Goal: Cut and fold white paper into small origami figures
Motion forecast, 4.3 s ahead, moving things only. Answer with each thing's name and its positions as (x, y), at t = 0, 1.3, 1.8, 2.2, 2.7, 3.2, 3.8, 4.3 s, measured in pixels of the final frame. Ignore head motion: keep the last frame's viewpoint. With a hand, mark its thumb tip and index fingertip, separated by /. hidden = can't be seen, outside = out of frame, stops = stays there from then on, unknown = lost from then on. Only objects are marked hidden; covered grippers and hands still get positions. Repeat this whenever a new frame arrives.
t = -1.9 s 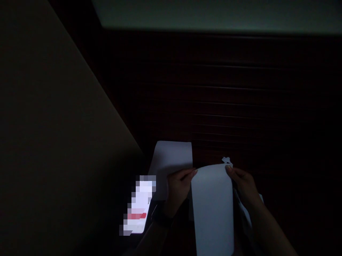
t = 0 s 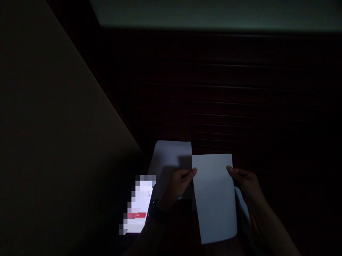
folded white paper sheet: (215, 198) (215, 193) (211, 184) (209, 183) (211, 184) (205, 184) (200, 180) (199, 178)
left hand: (196, 171)/(195, 183) (195, 171)/(197, 180) (193, 169)/(192, 178) (190, 166)/(190, 174) (193, 167)/(199, 167) (190, 167)/(197, 165) (186, 165)/(193, 163) (183, 162)/(191, 163)
right hand: (230, 170)/(227, 171) (226, 170)/(221, 171) (228, 170)/(226, 172) (227, 171)/(225, 172) (226, 172)/(223, 173) (222, 173)/(221, 179) (219, 175)/(217, 180) (218, 176)/(219, 187)

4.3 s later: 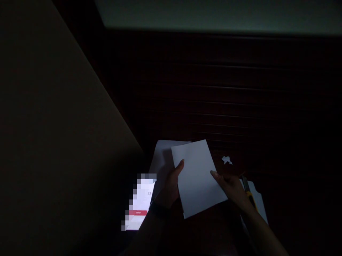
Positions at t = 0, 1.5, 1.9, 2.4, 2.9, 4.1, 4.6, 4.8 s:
folded white paper sheet: (198, 178) (190, 172) (196, 176) (210, 220) (205, 225) (199, 214) (204, 213) (205, 218)
left hand: (183, 162)/(190, 163) (177, 158)/(181, 159) (181, 161)/(187, 163) (181, 164)/(197, 171) (201, 198)/(197, 201) (194, 190)/(194, 191) (195, 191)/(197, 191) (198, 192)/(200, 193)
right hand: (216, 176)/(217, 186) (215, 179)/(215, 190) (226, 169)/(221, 173) (219, 193)/(226, 202) (211, 197)/(210, 202) (231, 183)/(226, 177) (220, 190)/(227, 201) (219, 190)/(224, 201)

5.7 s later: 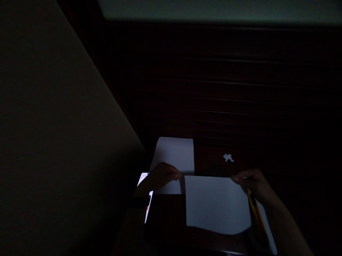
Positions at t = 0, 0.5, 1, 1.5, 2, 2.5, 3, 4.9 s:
folded white paper sheet: (217, 204) (211, 228) (185, 242) outside outside outside (196, 246) (198, 244)
left hand: (182, 178)/(183, 180) (207, 199)/(208, 198) (187, 212)/(185, 212) outside outside outside outside outside
right hand: (235, 179)/(238, 185) (224, 197)/(222, 198) (251, 238)/(249, 244) outside outside/(233, 253) outside outside (242, 251)/(234, 236)

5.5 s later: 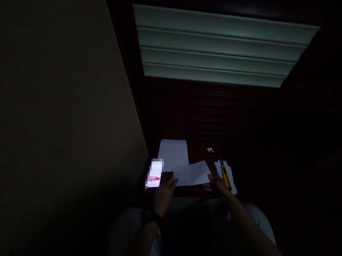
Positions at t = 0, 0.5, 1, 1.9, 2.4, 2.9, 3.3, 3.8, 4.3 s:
yellow utility knife: (226, 176) (222, 168) (220, 168) (221, 166) (217, 170) (213, 175) (208, 179) (220, 182) (224, 185)
left hand: (171, 187)/(179, 180) (177, 190)/(184, 180) (191, 191)/(193, 179) (191, 193)/(194, 183) (190, 194)/(192, 184) (190, 193)/(192, 184) (189, 192)/(191, 181) (182, 167)/(179, 163) (181, 163)/(178, 166)
right hand: (208, 175)/(206, 178) (218, 173)/(220, 170) (219, 165)/(222, 167) (219, 162)/(219, 163) unknown

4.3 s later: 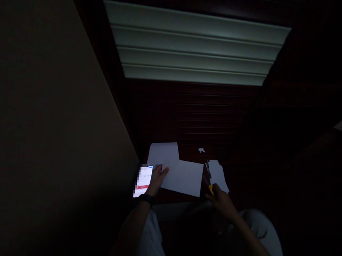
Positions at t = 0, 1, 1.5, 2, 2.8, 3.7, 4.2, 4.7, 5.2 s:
yellow utility knife: (211, 189) (206, 196) (205, 199) (206, 200) (206, 202) (204, 204) (203, 206) (201, 205) (205, 202)
left hand: (169, 168)/(167, 172) (199, 186)/(200, 177) (201, 186)/(200, 175) unknown
right hand: (208, 194)/(211, 190) (211, 200)/(207, 193) (211, 204)/(206, 196) (211, 205)/(206, 197) (212, 207)/(207, 199) (208, 211)/(204, 202) (208, 213)/(204, 204) (206, 212)/(202, 204) (209, 206)/(206, 201)

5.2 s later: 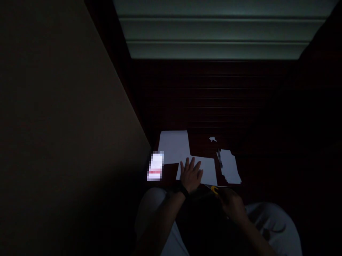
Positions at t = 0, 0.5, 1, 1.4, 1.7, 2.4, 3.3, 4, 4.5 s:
yellow utility knife: (215, 190) (214, 187) (215, 189) (213, 190) (211, 191) (209, 190) (205, 189) (199, 191) (198, 190)
right hand: (219, 195)/(217, 189) (220, 193)/(218, 188) (221, 194)/(218, 188) (218, 195)/(215, 190) (215, 196)/(212, 190) (215, 195)/(213, 190) (210, 195)/(208, 190) (204, 197)/(200, 190) (204, 196)/(202, 190)

